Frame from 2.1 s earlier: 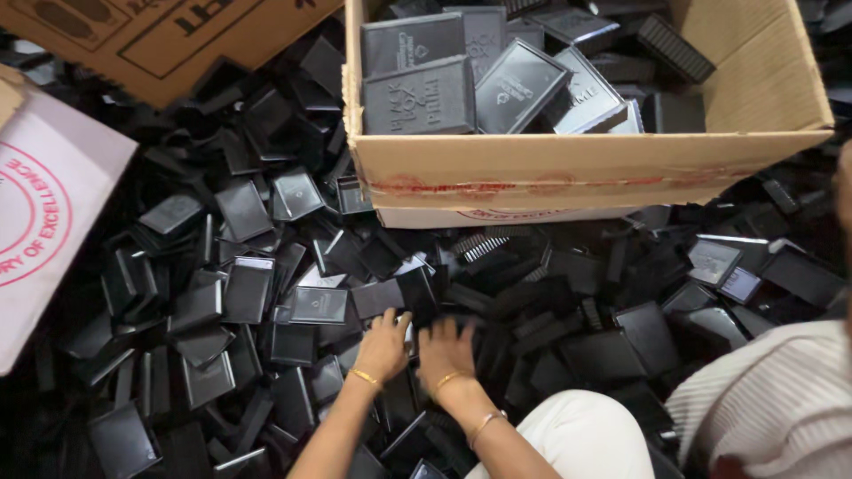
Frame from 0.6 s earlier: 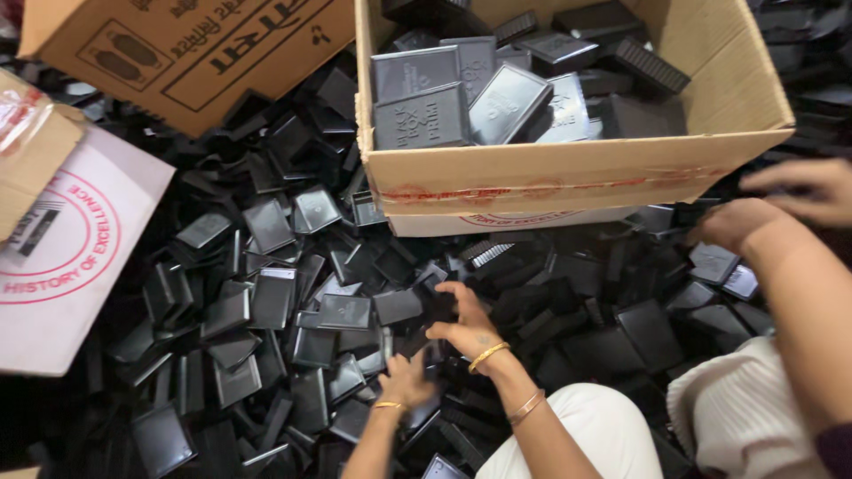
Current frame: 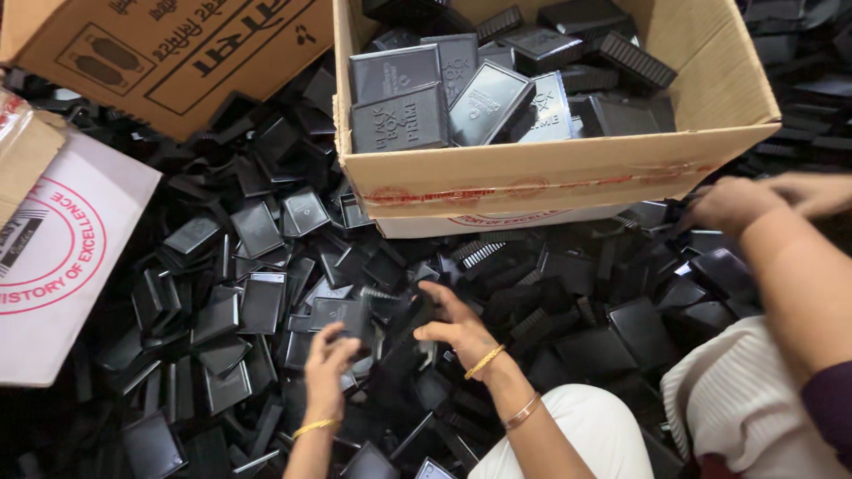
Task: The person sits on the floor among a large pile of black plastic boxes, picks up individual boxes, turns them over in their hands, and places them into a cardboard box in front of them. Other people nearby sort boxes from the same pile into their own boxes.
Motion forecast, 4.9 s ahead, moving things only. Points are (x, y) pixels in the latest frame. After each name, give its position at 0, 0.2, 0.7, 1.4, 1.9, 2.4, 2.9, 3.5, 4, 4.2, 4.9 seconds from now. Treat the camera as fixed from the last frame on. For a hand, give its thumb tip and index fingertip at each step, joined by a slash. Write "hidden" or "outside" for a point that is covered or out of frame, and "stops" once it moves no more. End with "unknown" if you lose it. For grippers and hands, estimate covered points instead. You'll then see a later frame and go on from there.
black plastic box: (397, 349) (390, 329) (395, 340) (325, 205) (436, 25) (436, 25) (436, 25) (436, 25) hidden hidden hidden
black plastic box: hidden hidden hidden hidden hidden hidden hidden (398, 388) (384, 380) (382, 382) (258, 354)
left hand: (362, 340)/(352, 319) (374, 376)/(370, 336) (389, 388)/(380, 342) (286, 242)/(261, 210) (395, 380)/(382, 337) (365, 376)/(349, 321) (375, 411)/(368, 372) (397, 440)/(386, 378) (382, 426)/(380, 388) (389, 427)/(373, 380) (245, 364)/(209, 345)
right hand: (421, 334)/(419, 288) (415, 345)/(404, 294) (415, 353)/(405, 291) (402, 342)/(415, 306) (395, 386)/(423, 352) (396, 388)/(427, 357) (407, 351)/(449, 311) (408, 410)/(403, 346) (409, 406)/(394, 336) (404, 405)/(392, 336) (400, 367)/(416, 308)

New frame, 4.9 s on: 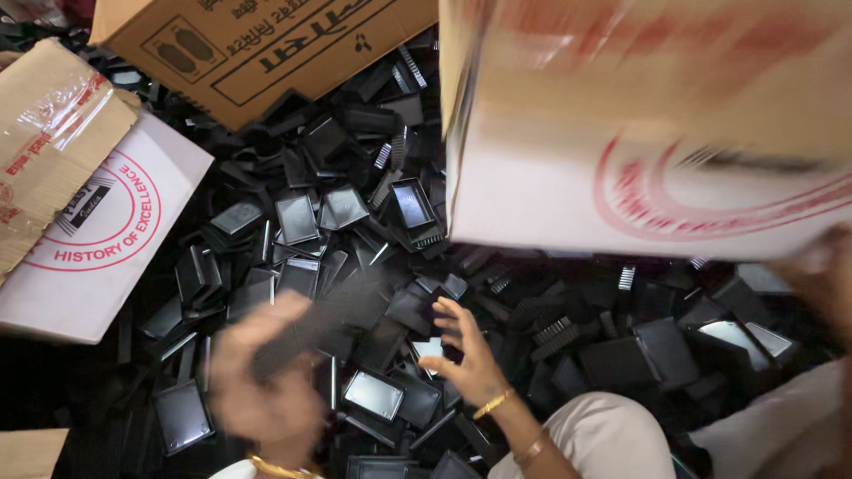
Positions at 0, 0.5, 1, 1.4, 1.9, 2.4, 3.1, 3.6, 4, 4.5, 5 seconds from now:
black plastic box: (319, 326) (341, 329) (301, 379) (271, 415) stops
black plastic box: hidden hidden (468, 328) (446, 316) (456, 347) (432, 354) (411, 354) (268, 412) (282, 407) (301, 401) (301, 401)
left hand: (302, 335)/(277, 313) (325, 324)/(309, 297) (284, 357)/(266, 341) (365, 334)/(366, 306) (376, 338)/(360, 289) (446, 386)/(419, 332) (396, 378)/(387, 347) (264, 385)/(252, 374) (330, 373)/(341, 340) (390, 408)/(419, 388) (308, 373)/(316, 346)
right hand: (424, 362)/(443, 307) (442, 421)/(448, 368) (454, 367)/(446, 334) (478, 307)/(473, 286) (492, 305)/(455, 304) (473, 334)/(436, 311) (435, 351)/(422, 328) (401, 411)/(408, 373) (392, 447)/(410, 406) (423, 369)/(424, 321) (441, 359)/(455, 318)

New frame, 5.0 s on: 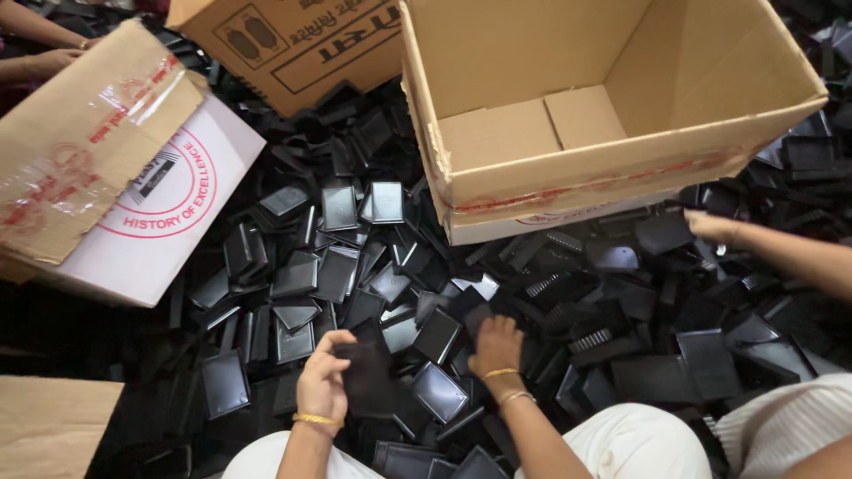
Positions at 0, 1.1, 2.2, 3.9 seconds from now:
black plastic box: (366, 378) (431, 355) (362, 375) hidden
black plastic box: hidden hidden (474, 341) (474, 77)
left hand: (344, 355)/(352, 330) (445, 400)/(432, 350) (334, 399)/(327, 335) (449, 149)/(422, 56)
right hand: (470, 356)/(487, 316) (456, 392)/(450, 337) (492, 334)/(486, 322) (729, 224)/(732, 200)

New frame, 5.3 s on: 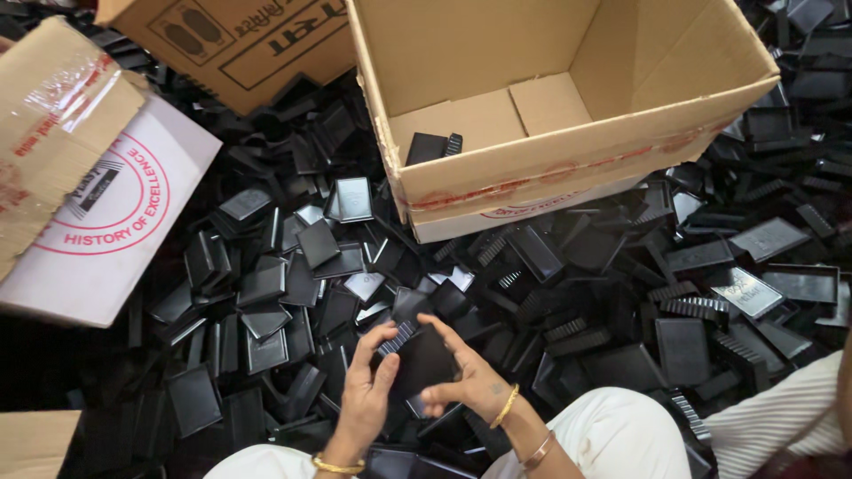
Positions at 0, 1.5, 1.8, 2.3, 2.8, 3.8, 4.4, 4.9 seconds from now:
black plastic box: (419, 362) (424, 49) (427, 125) stops
black plastic box: hidden hidden hidden hidden (411, 349) (431, 331) (444, 100) (435, 152)
left hand: (396, 358)/(393, 331) (383, 159)/(370, 115) (467, 322)/(488, 291) (423, 348)/(414, 288) (409, 377)/(375, 307) (407, 362)/(403, 329) (435, 326)/(455, 295) (431, 323)/(436, 311)
right hand: (427, 401)/(422, 321) (455, 357)/(468, 299) (462, 360)/(467, 312) (465, 363)/(463, 311) (422, 399)/(421, 317) (459, 337)/(455, 313) (502, 303)/(526, 276) (505, 293)/(517, 259)

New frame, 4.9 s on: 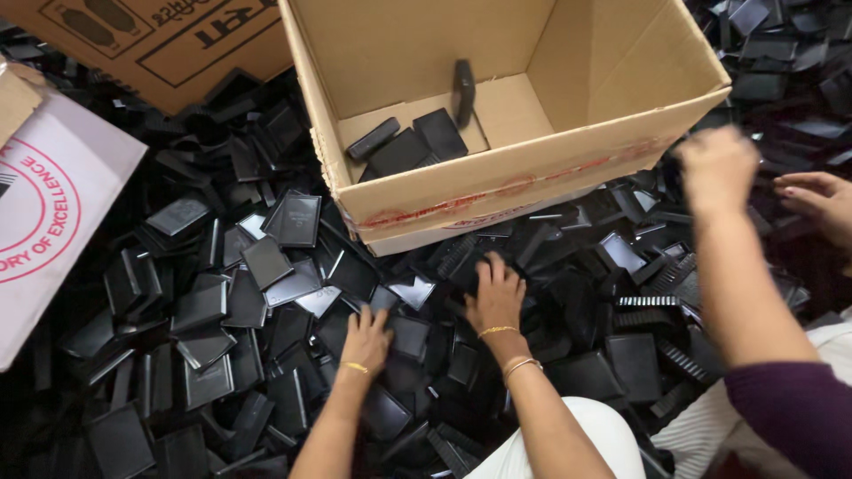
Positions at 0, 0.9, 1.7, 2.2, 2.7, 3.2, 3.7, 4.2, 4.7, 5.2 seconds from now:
black plastic box: hidden (382, 376) (340, 209) (449, 141) stops
black plastic box: hidden hidden hidden hidden (410, 340) (401, 384) (464, 335) (402, 345) (424, 347) (432, 283)
left hand: (393, 335)/(397, 322) (395, 413)/(368, 361) (293, 257)/(279, 217) (380, 353)/(400, 323) (360, 331)/(355, 319) (392, 376)/(387, 343) (403, 338)/(379, 329) (410, 371)/(395, 334) (421, 390)/(402, 348) (381, 308)/(397, 276)
right hand: (468, 300)/(479, 265) (400, 415)/(394, 335) (486, 343)/(489, 285) (483, 332)/(476, 296) (429, 325)/(428, 296) (391, 343)/(386, 330) (490, 284)/(465, 291) (429, 313)/(421, 302) (458, 302)/(416, 310) (473, 277)/(477, 268)

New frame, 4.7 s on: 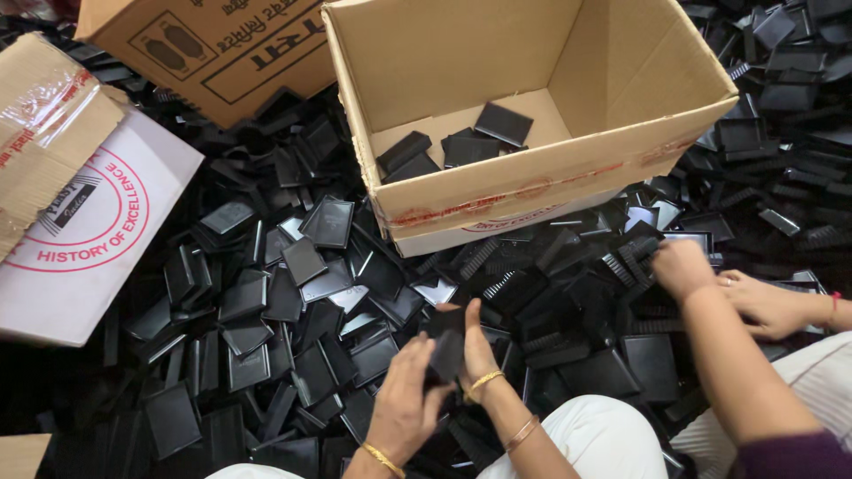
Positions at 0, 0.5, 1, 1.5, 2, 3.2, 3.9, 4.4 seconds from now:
black plastic box: (446, 346) (455, 278) (439, 138) (439, 138) (439, 138) (439, 138) (439, 138) hidden
black plastic box: hidden hidden hidden (503, 287) (437, 364) (416, 350) (412, 351) (374, 196)
black plastic box lid: hidden hidden hidden (428, 330) (345, 328) (412, 350) (409, 347) (371, 190)
left hand: (443, 383)/(426, 342) (409, 297)/(424, 266) (443, 338)/(446, 312) (426, 341)/(418, 338) (334, 345)/(323, 318) (410, 378)/(399, 346) (405, 378)/(385, 345) (338, 236)/(328, 209)
right hand: (479, 305)/(439, 312) (494, 280)/(498, 272) (497, 316)/(498, 302) (525, 330)/(506, 300) (442, 388)/(441, 358) (432, 344)/(422, 313) (467, 317)/(470, 281) (695, 235)/(721, 209)

